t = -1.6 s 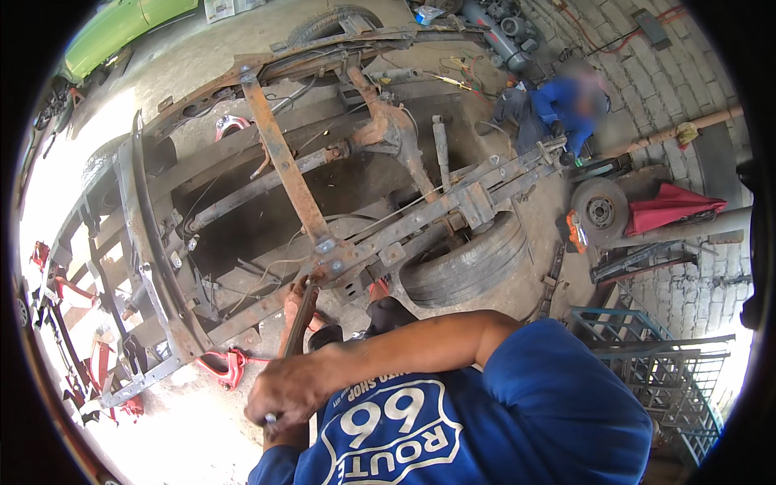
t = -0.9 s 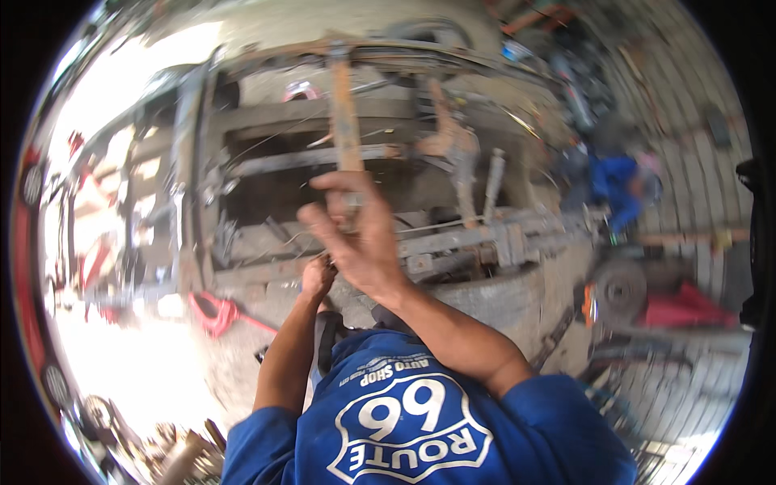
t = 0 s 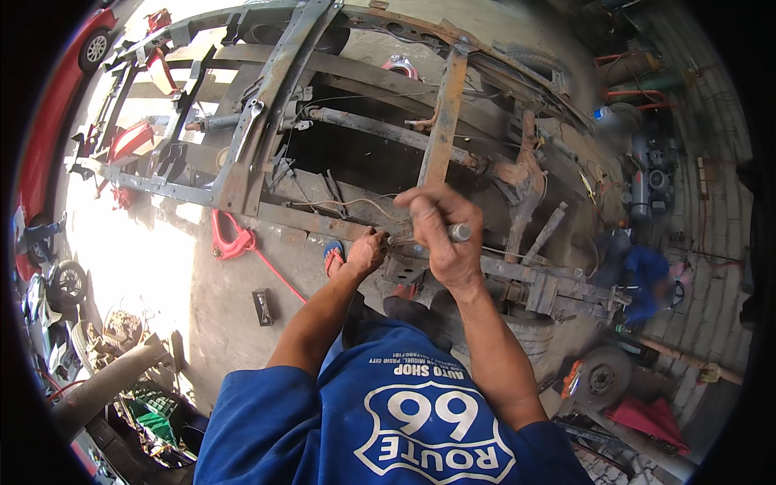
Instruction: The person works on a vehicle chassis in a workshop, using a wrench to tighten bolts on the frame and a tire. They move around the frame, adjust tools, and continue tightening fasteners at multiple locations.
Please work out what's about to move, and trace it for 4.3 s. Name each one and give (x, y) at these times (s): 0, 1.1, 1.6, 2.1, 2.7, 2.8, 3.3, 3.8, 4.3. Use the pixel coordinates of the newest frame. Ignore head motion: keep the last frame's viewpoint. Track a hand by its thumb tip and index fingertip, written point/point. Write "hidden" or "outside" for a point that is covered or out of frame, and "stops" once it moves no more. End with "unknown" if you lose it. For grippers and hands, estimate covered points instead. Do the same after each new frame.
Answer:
long chrome breaker bar: (418, 236) (430, 308) hidden hidden hidden hidden hidden hidden hidden
left hand: (382, 249)/(387, 238) (379, 237)/(373, 231) (383, 242)/(370, 238) (320, 238)/(314, 239) (306, 242)/(308, 240) (305, 239)/(307, 235) (341, 180)/(336, 181) (296, 195)/(296, 204) (216, 207)/(220, 212)
right hand: (418, 214)/(409, 212) (482, 335)/(478, 336) (455, 354)/(449, 359) (444, 319)/(439, 324) (428, 311)/(423, 318) (425, 316)/(422, 324) (404, 328)/(402, 332) (419, 292)/(410, 302) (386, 308)/(389, 310)

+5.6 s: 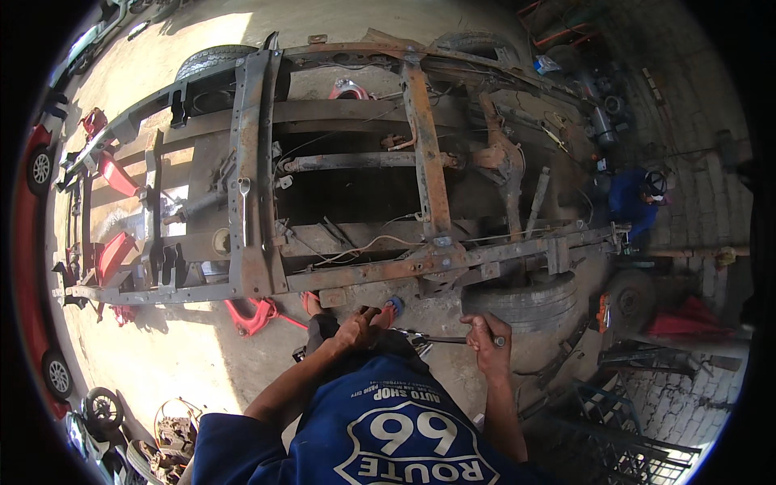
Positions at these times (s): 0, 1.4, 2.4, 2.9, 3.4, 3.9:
long chrome breaker bar: (439, 339) (453, 335) (358, 295) (349, 245) (350, 236) (348, 271)
left hand: (378, 327)/(377, 312) (463, 355)/(465, 339) (351, 302)/(337, 298) (340, 249)/(337, 242) (329, 235)/(330, 229) (298, 284)/(300, 271)
right hand: (479, 320)/(467, 325) (443, 331)/(440, 324) (426, 277)/(428, 260) (413, 274)/(418, 266) (417, 274)/(423, 267) (418, 268)/(422, 257)

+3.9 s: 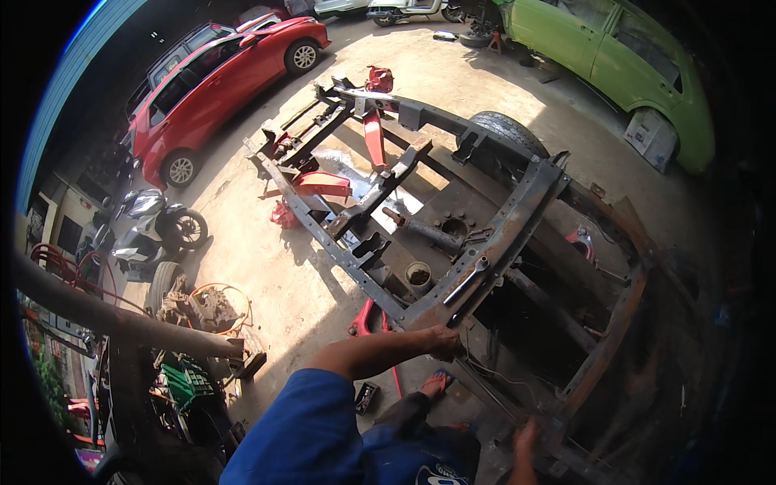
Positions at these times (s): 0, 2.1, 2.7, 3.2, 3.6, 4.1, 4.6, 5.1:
long chrome breaker bar: (481, 383) (466, 416) (525, 464) (576, 424) (552, 452) outside (588, 434) (580, 428)
left hand: (448, 360)/(457, 353) (418, 406)/(414, 404) outside outside/(513, 482) (341, 457)/(342, 456) (463, 468)/(464, 461) (512, 437)/(511, 416) (514, 425)/(523, 415)
right hand: (519, 424)/(528, 420) (527, 418)/(533, 416) outside (633, 439)/(625, 439) (429, 330)/(445, 318) outside (659, 432)/(656, 426) (633, 419)/(632, 405)

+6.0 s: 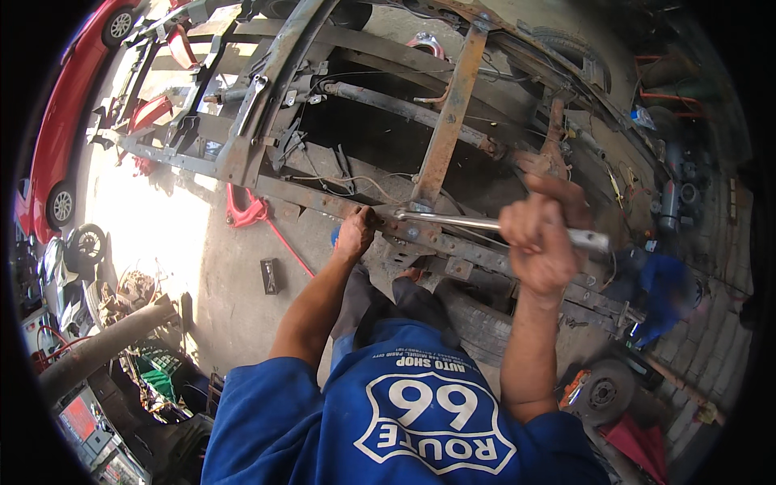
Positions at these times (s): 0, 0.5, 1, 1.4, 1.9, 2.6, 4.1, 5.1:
long chrome breaker bar: (485, 226) (534, 343) (539, 362) (545, 357) (512, 333) hidden (424, 300) (456, 239)
small rusty metal bracket: hidden hidden hidden hidden hidden (388, 208) (379, 119) (420, 189)
left hand: (373, 221)/(373, 216) (372, 220)/(362, 219) (365, 212)/(353, 216) (360, 213)/(357, 223) (335, 211)/(340, 215) (376, 212)/(379, 216) (374, 113)/(383, 124) (412, 185)/(423, 193)
right hand: (554, 212)/(537, 181) (518, 323)/(513, 313) (525, 340)/(519, 334) (531, 336)/(525, 329) (495, 315)/(489, 310) (408, 342)/(404, 339) (410, 283)/(409, 277) (430, 223)/(437, 216)

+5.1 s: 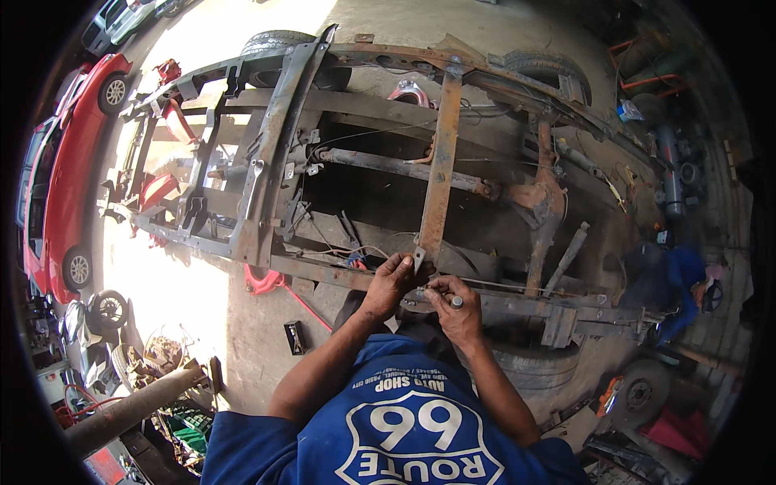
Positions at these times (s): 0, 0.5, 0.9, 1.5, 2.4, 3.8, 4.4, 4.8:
long chrome breaker bar: (455, 303) (454, 274) (462, 237) (455, 238) (456, 236) (504, 405) (513, 413) (500, 407)
small rusty metal bracket: (417, 259) (370, 216) hidden hidden hidden (502, 340) (486, 357) (483, 368)
small bolt: (421, 289) hidden hidden hidden hidden (506, 381) (504, 369) (493, 374)
left hand: (409, 258)/(421, 262) (377, 217)/(379, 218) (387, 118)/(394, 111) (425, 72)/(420, 72) (404, 80)/(402, 80) (500, 347)/(508, 330) (488, 351)/(493, 347) (485, 366)/(490, 359)
right hand: (429, 292)/(435, 284) (457, 218)/(463, 218) (463, 201)/(469, 200) (459, 202)/(465, 199) (456, 201)/(464, 198) (502, 385)/(511, 380) (501, 378)/(513, 375) (489, 381)/(499, 375)

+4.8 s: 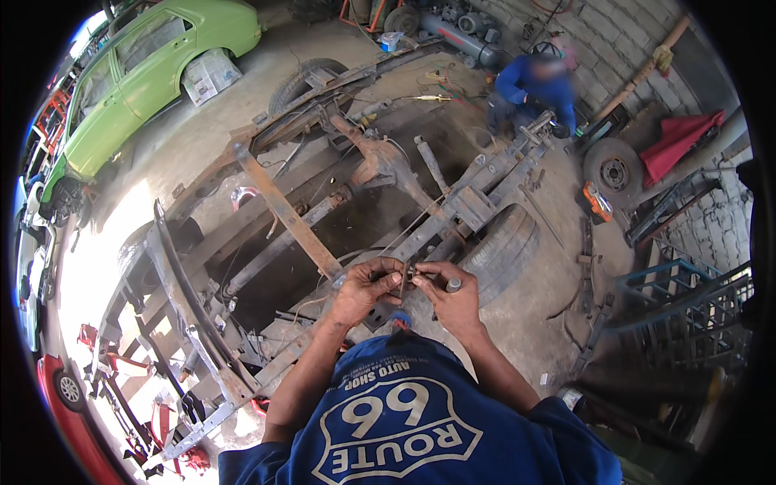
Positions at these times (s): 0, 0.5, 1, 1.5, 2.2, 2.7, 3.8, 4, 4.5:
long chrome breaker bar: (452, 286) (444, 286) (450, 292) (398, 290) (373, 308) hidden (453, 350) (466, 353) hidden
small rusty metal bracket: (404, 279) (403, 275) (402, 289) (356, 294) (223, 399) hidden hidden hidden hidden
left hand: (399, 276)/(403, 269) (401, 281)/(403, 274) (396, 286)/(399, 282) (366, 300)/(365, 297) (222, 400)/(222, 396) (231, 377)/(231, 379) (320, 408)/(316, 406) (329, 415)/(341, 425) (323, 415)/(335, 429)
right hand: (417, 280)/(420, 270) (419, 273)/(419, 283) (413, 286)/(416, 281) (374, 287)/(385, 298) (354, 311)/(366, 322) (401, 376)/(415, 382) (437, 344)/(436, 355) (450, 351)/(451, 363) (428, 381)/(433, 389)

